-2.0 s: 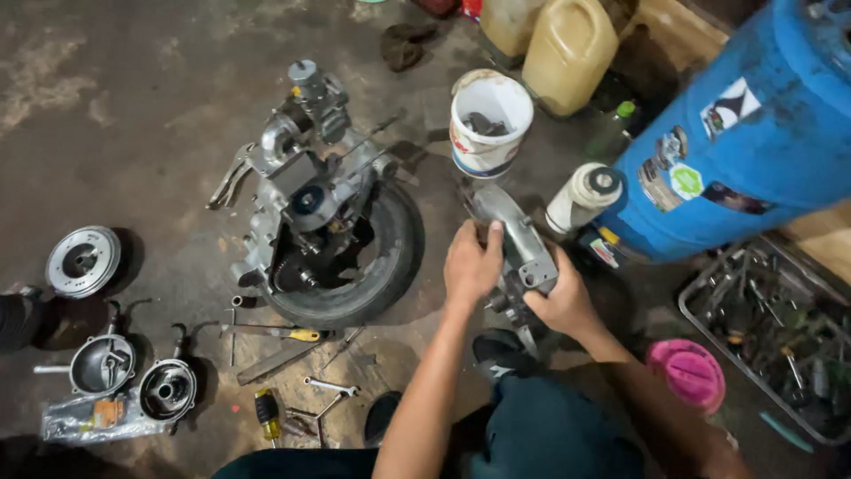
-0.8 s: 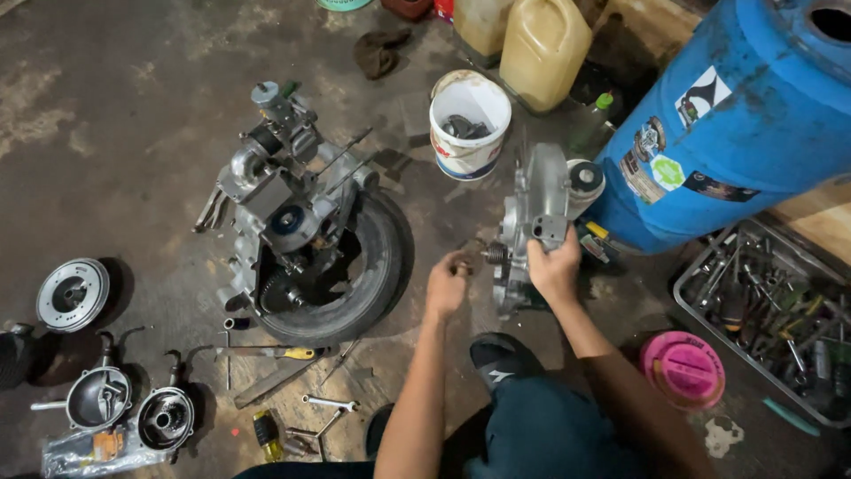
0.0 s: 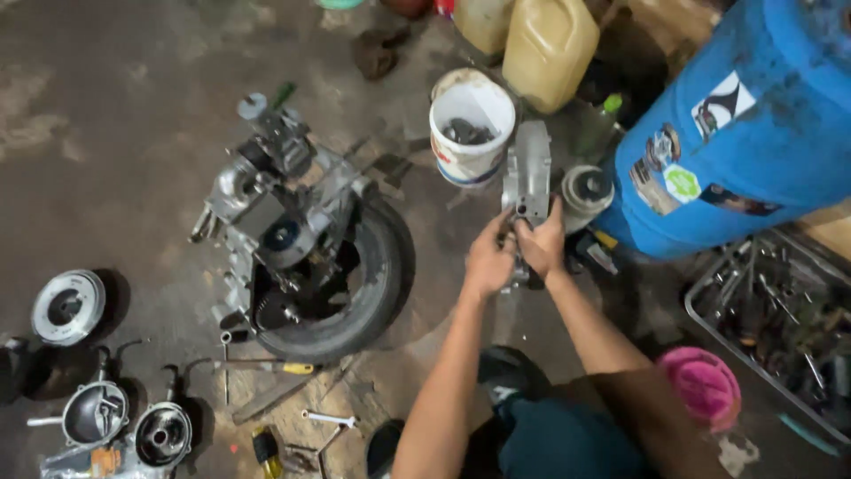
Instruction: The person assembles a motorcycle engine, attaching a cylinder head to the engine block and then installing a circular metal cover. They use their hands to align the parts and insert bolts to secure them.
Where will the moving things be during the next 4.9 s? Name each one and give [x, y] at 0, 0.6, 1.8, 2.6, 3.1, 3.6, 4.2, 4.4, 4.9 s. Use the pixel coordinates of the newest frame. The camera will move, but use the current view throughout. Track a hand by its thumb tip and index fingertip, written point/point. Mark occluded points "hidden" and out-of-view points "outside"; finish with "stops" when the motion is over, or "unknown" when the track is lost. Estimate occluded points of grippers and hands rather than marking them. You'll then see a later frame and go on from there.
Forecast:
grey metal crankcase cover: [528, 193] [525, 174] [483, 208] stops
engine block with carburetor: [271, 226] [271, 226] [271, 226] [316, 238] [320, 241] [371, 251] [346, 280] [360, 260] [351, 260]
left hand: [512, 238]/[512, 213] [514, 228]/[513, 193] [182, 254]/[207, 237] [286, 274]/[260, 265] [296, 278]/[269, 274] [353, 293]/[314, 299] [338, 297]/[336, 298] [354, 278]/[346, 274] [307, 268]/[321, 265]
right hand: [520, 221]/[545, 195] [517, 204]/[539, 176] [384, 280]/[385, 256] [350, 321]/[361, 313] [362, 319]/[372, 313] [424, 293]/[428, 287] [460, 294]/[462, 286] [432, 242]/[456, 234] [377, 278]/[381, 275]

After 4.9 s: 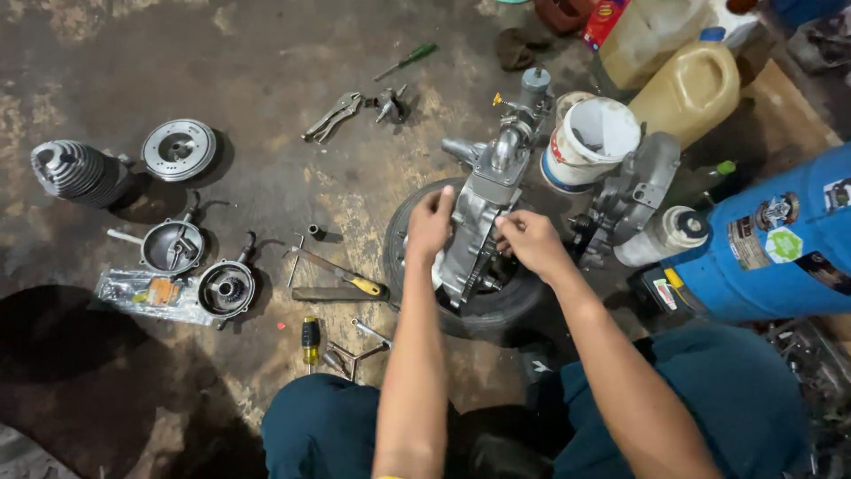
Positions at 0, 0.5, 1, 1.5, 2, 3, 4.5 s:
engine block with carburetor: [485, 200] [484, 203] [478, 206] [475, 218] [474, 217] [493, 210] [492, 206]
left hand: [452, 189]/[450, 196] [472, 203]/[467, 207] [471, 207]/[468, 218] [469, 221]/[468, 232] [465, 218]/[463, 233] [428, 250]/[429, 256] [456, 214]/[454, 209]
right hand: [499, 224]/[497, 225] [499, 226]/[498, 238] [507, 203]/[508, 211] [505, 216]/[504, 216] [499, 232]/[515, 219] [504, 219]/[539, 181] [491, 224]/[526, 183]

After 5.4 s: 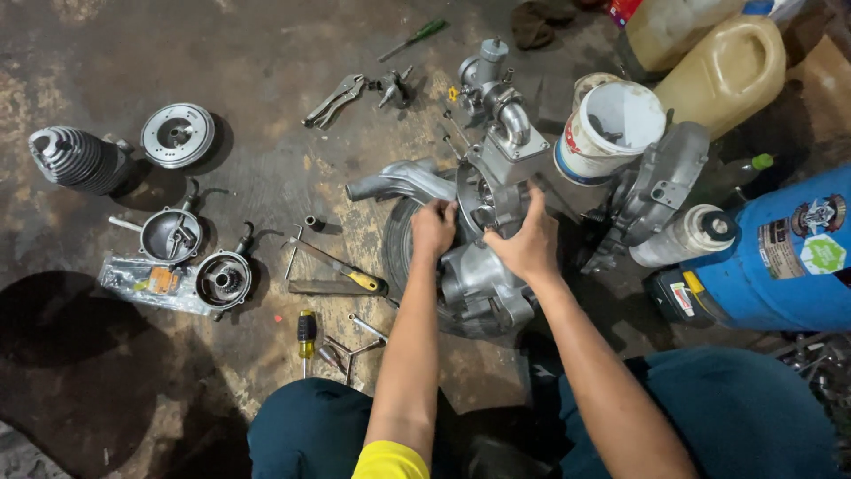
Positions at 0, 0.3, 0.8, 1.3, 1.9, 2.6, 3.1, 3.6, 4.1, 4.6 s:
left hand: [453, 207]/[451, 213] [453, 208]/[451, 210] [480, 219]/[476, 225] [494, 232]/[490, 228] [498, 235]/[494, 230] [495, 232]/[483, 231] [489, 233]/[481, 235] [490, 234]/[484, 236] [499, 240]/[489, 232] [448, 166]/[452, 184]

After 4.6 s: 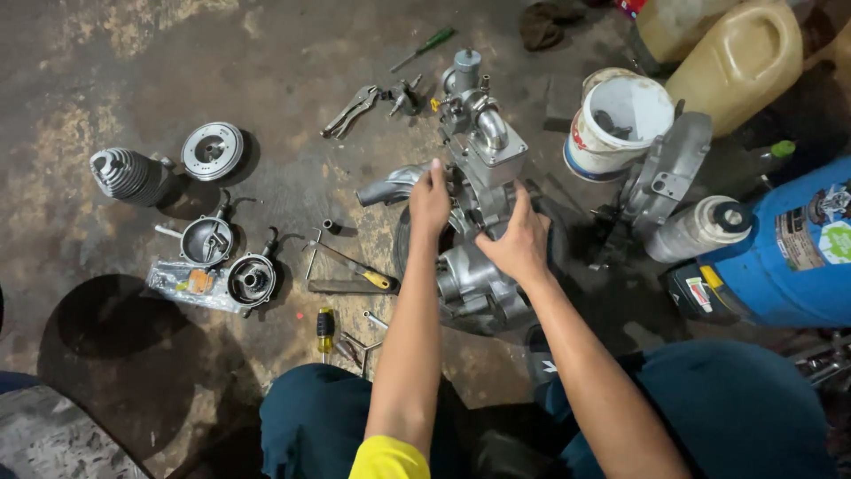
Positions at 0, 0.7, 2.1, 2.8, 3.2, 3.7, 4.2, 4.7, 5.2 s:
engine block with carburetor: [483, 200] [485, 201] [470, 210] [458, 169] [463, 203] [468, 198] [472, 201] [475, 202] [477, 206]
left hand: [436, 163]/[446, 180] [451, 168]/[451, 175] [449, 186]/[453, 169] [428, 184]/[420, 171] [437, 224]/[427, 208] [443, 219]/[431, 201] [365, 226]/[362, 215] [359, 205]/[376, 209] [359, 201]/[375, 211]
right hand: [482, 235]/[516, 182] [484, 239]/[516, 184] [465, 243]/[504, 191] [497, 199]/[486, 128] [497, 231]/[490, 179] [504, 219]/[504, 167] [503, 205]/[503, 166] [504, 208]/[501, 166] [502, 212]/[499, 167]

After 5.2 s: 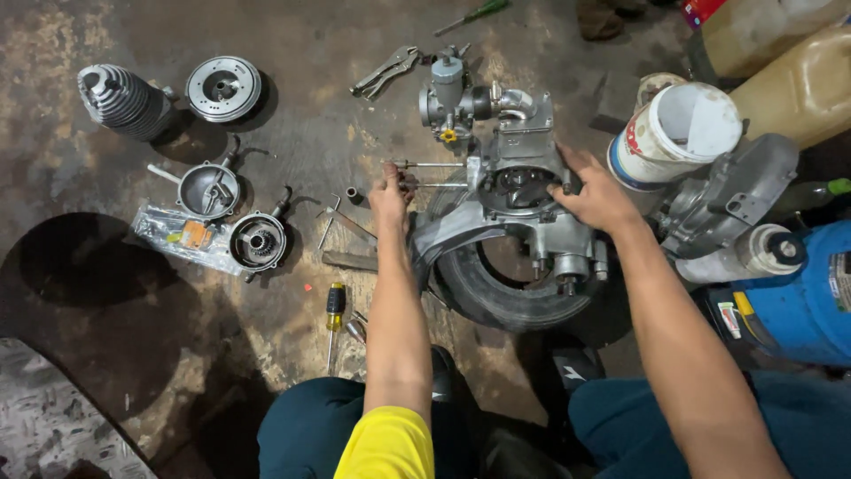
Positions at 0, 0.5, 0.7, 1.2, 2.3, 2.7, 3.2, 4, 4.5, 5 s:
left hand: [389, 162]/[401, 176] [387, 160]/[400, 176] [389, 162]/[400, 178] [387, 165]/[399, 179] [374, 162]/[388, 165] [373, 163]/[387, 168] [419, 156]/[430, 169] [451, 164]/[439, 175] stops
right hand: [550, 195]/[555, 147] [549, 200]/[556, 151] [551, 198]/[556, 150] [551, 200]/[557, 152] [542, 209]/[562, 153] [515, 209]/[571, 156] [523, 203]/[602, 176] [511, 207]/[589, 177] [535, 192]/[588, 178] [506, 209]/[589, 175]

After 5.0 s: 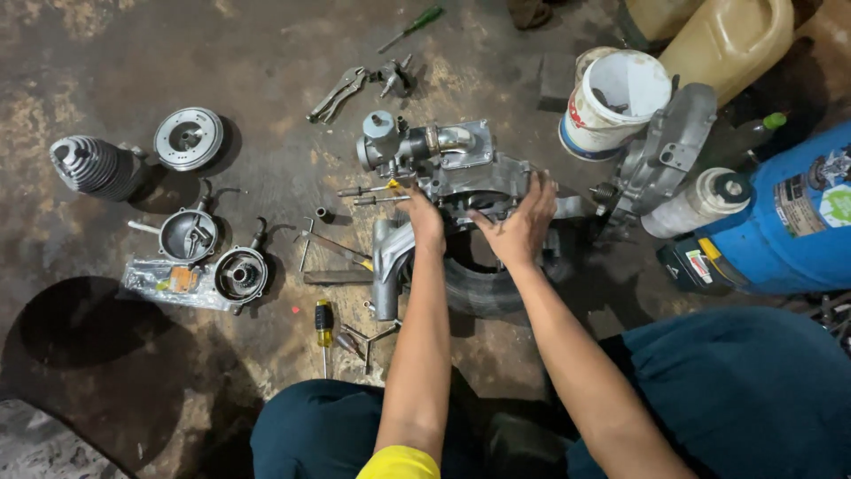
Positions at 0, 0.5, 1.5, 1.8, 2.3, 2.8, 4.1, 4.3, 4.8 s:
engine block with carburetor: [469, 184] [465, 181] [463, 179] [464, 178] [465, 176] [465, 178] [465, 265] [468, 292] [504, 312]
left hand: [409, 183]/[404, 194] [400, 169]/[398, 199] [399, 162]/[401, 195] [400, 163]/[401, 196] [401, 160]/[402, 195] [402, 163]/[401, 193] [358, 235]/[374, 234] [320, 261]/[329, 262] [280, 280]/[286, 280]
right hand: [465, 216]/[532, 171] [529, 197]/[530, 171] [466, 206]/[523, 158] [472, 195]/[523, 163] [468, 199]/[524, 160] [484, 180]/[524, 158] [461, 156]/[454, 139] [453, 174]/[441, 157] [459, 170]/[452, 162]

